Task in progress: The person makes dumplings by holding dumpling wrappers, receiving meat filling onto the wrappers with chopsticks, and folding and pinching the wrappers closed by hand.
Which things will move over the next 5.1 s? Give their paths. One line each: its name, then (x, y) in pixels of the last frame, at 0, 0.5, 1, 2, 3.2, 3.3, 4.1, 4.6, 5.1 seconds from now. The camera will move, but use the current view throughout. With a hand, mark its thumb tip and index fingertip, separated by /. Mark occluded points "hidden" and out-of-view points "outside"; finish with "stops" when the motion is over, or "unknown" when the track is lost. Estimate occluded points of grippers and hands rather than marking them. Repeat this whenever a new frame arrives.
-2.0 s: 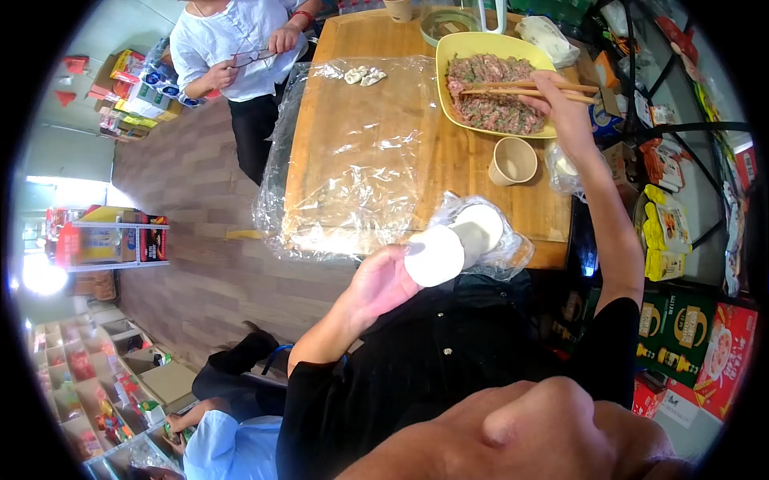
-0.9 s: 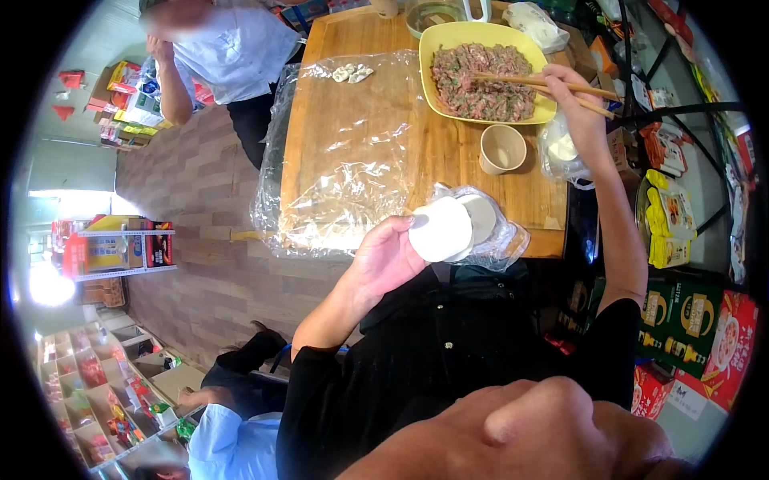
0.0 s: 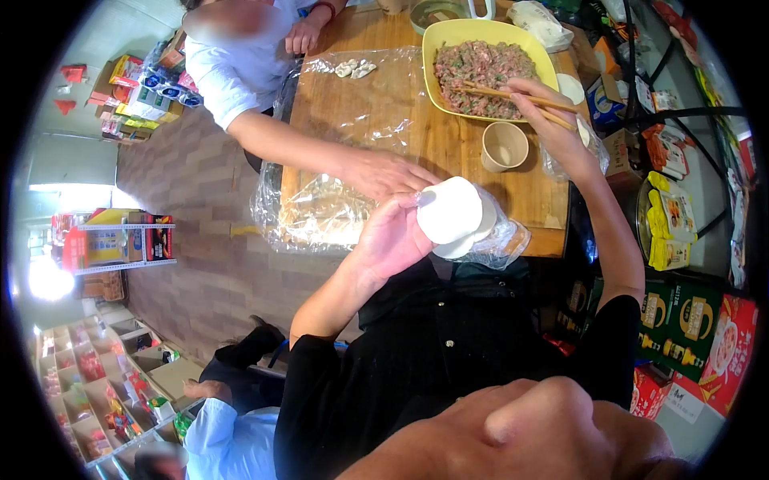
pair of wooden chopsticks: (521, 100) (556, 110) (575, 131) (506, 241) (524, 247) (499, 259) (502, 266) (511, 259) (557, 113)
white dumpling wrapper: (449, 210) (449, 221) (409, 244) (421, 248) (412, 249) (412, 250) (416, 249) (421, 261) (425, 254)
left hand: (415, 195)/(454, 189) (416, 205)/(458, 195) (362, 237)/(405, 221) (369, 226)/(430, 221) (365, 240)/(414, 225) (362, 241)/(412, 227) (363, 242)/(413, 226) (368, 246)/(425, 233) (368, 239)/(427, 229)
right hand: (520, 97)/(513, 87) (557, 107)/(549, 90) (584, 121)/(574, 101) (559, 203)/(537, 191) (601, 216)/(579, 186) (589, 230)/(564, 204) (596, 235)/(574, 204) (586, 224)/(565, 203) (589, 104)/(575, 87)

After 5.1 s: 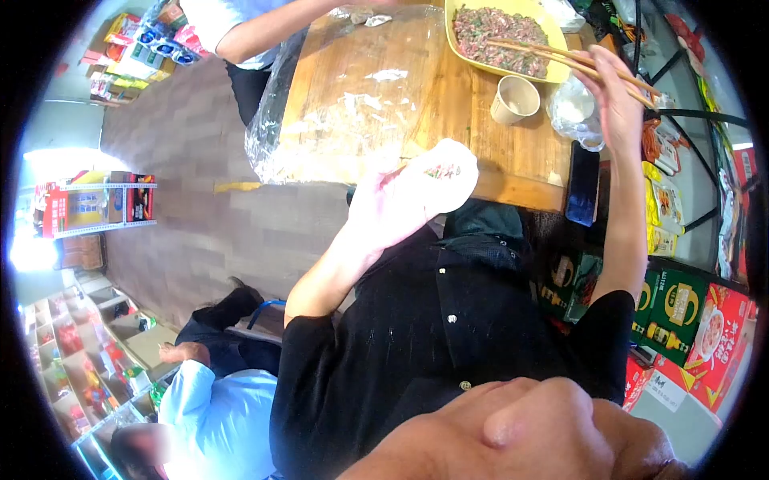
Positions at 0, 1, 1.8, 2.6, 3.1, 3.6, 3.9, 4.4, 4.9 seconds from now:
pair of wooden chopsticks: (574, 61) (531, 34) (532, 133) (534, 138) (567, 52) stops
white dumpling wrapper: (442, 175) (436, 166) (444, 149) (437, 161) (440, 165) (477, 202) (493, 226) (481, 229) (506, 215)
left hand: (384, 154)/(444, 152) (390, 148)/(440, 148) (388, 119)/(449, 124) (382, 130)/(443, 139) (383, 135)/(444, 140) (434, 167)/(484, 173) (479, 204)/(507, 202) (488, 235)/(495, 193) (498, 168)/(501, 133)
right hand: (602, 61)/(589, 48) (535, 24)/(525, 18) (581, 128)/(568, 101) (602, 122)/(571, 114) (572, 37)/(563, 35) (569, 148)/(535, 132) (530, 178)/(469, 187) (506, 201)/(475, 198) (533, 194)/(496, 187)

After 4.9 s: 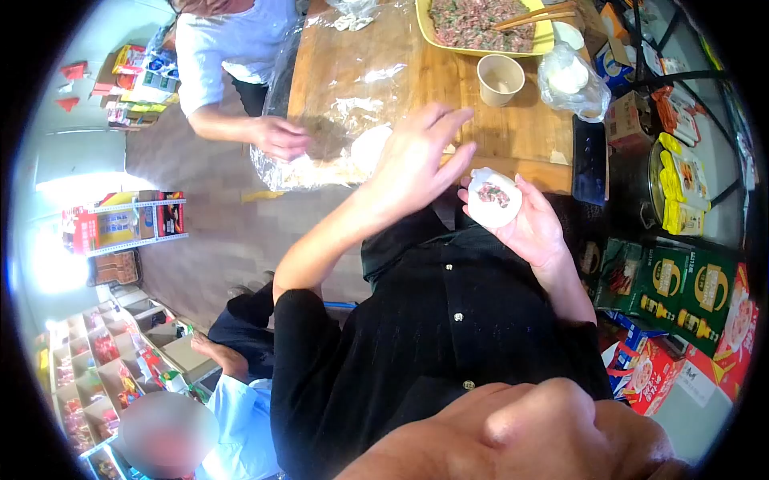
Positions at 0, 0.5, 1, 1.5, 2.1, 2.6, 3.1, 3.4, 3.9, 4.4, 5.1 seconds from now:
white dumpling wrapper: (494, 199) (523, 193) (536, 185) (531, 164) (499, 154) (486, 174) (487, 181) (491, 178) (487, 158) (484, 166) (480, 170)
left hand: (469, 150)/(469, 114) (526, 109)/(499, 94) (524, 110)/(502, 100) (501, 140)/(513, 116) (466, 193)/(476, 157) (467, 180)/(471, 144) (493, 193)/(495, 159) (502, 217)/(503, 157) (496, 241)/(505, 183) (462, 204)/(476, 197) (474, 178)/(466, 167)
right hand: (521, 174)/(479, 171) (550, 176)/(509, 167) (567, 170)/(526, 155) (569, 147)/(527, 133) (540, 132)/(489, 124) (525, 142)/(476, 145) (517, 140)/(465, 153) (520, 131)/(466, 143) (531, 127)/(472, 134) (525, 130)/(467, 139) (492, 178)/(459, 157)

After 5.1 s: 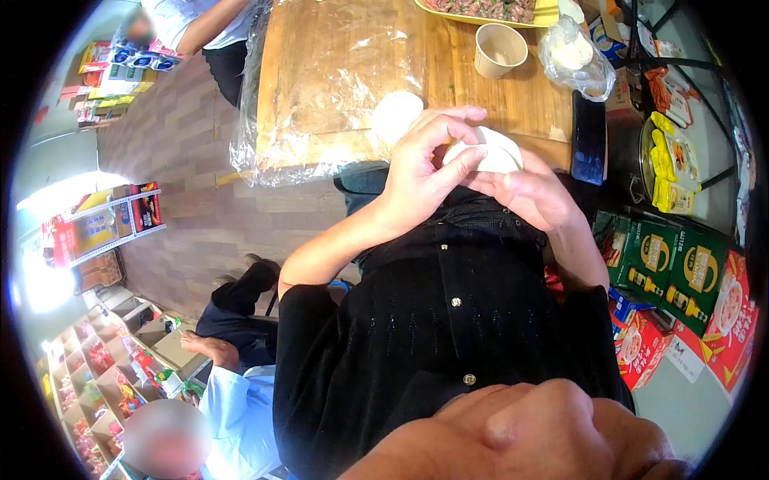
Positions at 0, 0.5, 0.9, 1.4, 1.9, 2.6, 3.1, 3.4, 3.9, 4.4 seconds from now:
white dumpling wrapper: (490, 154) (493, 168) (493, 174) (491, 168) (475, 169) (454, 173) (446, 182) (438, 180) (428, 150) (424, 149)
left hand: (483, 162)/(474, 150) (487, 165)/(479, 155) (488, 173)/(478, 143) (487, 193)/(450, 102) (454, 171)/(423, 100) (446, 174)/(438, 164) (452, 200)/(424, 118) (461, 196)/(463, 144) (427, 151)/(431, 134) (426, 151)/(430, 133)
right hand: (506, 165)/(464, 138) (500, 174)/(468, 159) (493, 184)/(468, 172) (504, 173)/(493, 152) (487, 170)/(475, 151) (468, 175)/(463, 158) (465, 187)/(465, 176) (457, 179)/(453, 159) (466, 166)/(472, 120) (457, 158)/(467, 113)

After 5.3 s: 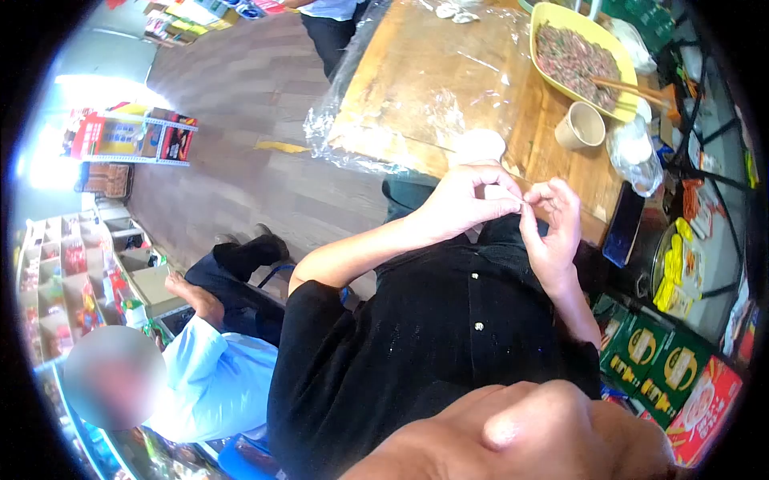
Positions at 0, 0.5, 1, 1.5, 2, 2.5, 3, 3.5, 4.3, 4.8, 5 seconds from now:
white dumpling wrapper: (505, 196) (506, 197) (511, 196) (518, 201) (518, 202) (520, 206) (520, 204) (519, 211) (522, 216) (507, 202) (519, 182)
left hand: (515, 206)/(515, 202) (515, 203)/(513, 197) (516, 200)/(519, 188) (520, 207)/(522, 197) (521, 206)/(520, 196) (516, 204)/(519, 192) (520, 212)/(523, 201) (517, 205)/(515, 192) (518, 210)/(521, 196) (509, 202)/(515, 190) (505, 185)/(512, 172)
right hand: (524, 207)/(547, 179) (522, 209)/(549, 179) (530, 210)/(560, 184) (528, 208)/(559, 180) (524, 214)/(543, 196) (532, 210)/(557, 186) (528, 207)/(547, 191) (531, 213)/(558, 188) (528, 218)/(536, 207) (519, 222)/(506, 204) (525, 194)/(527, 159)

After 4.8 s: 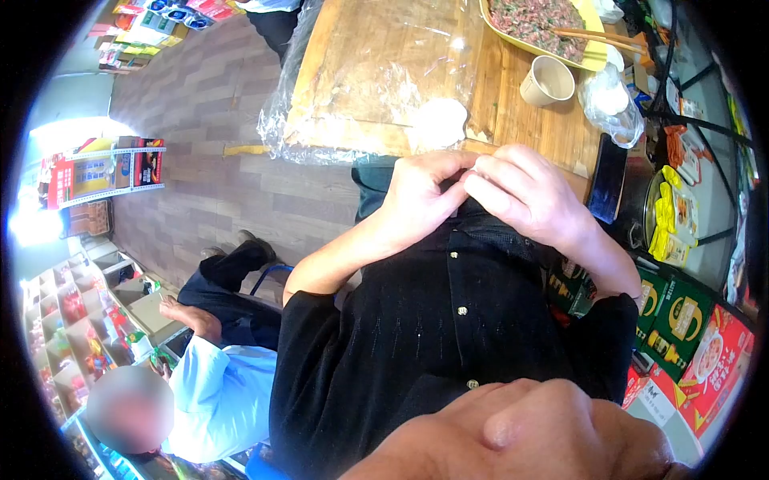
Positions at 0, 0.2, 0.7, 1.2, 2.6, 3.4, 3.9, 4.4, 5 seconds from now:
white dumpling wrapper: (471, 175) (481, 151) (477, 140) (473, 141) outside outside hidden hidden hidden
left hand: (473, 175)/(477, 161) (465, 157)/(472, 141) (469, 149)/(475, 124) (460, 144)/(466, 127) outside outside (416, 173)/(419, 169) (416, 176)/(417, 168) (377, 159)/(375, 152)
right hand: (486, 197)/(465, 180) (488, 165)/(483, 126) (487, 147)/(485, 130) (477, 146)/(491, 120) (546, 163)/(548, 153) (566, 181)/(567, 170) (547, 197)/(544, 188) (539, 201)/(536, 195) (531, 194)/(525, 187)

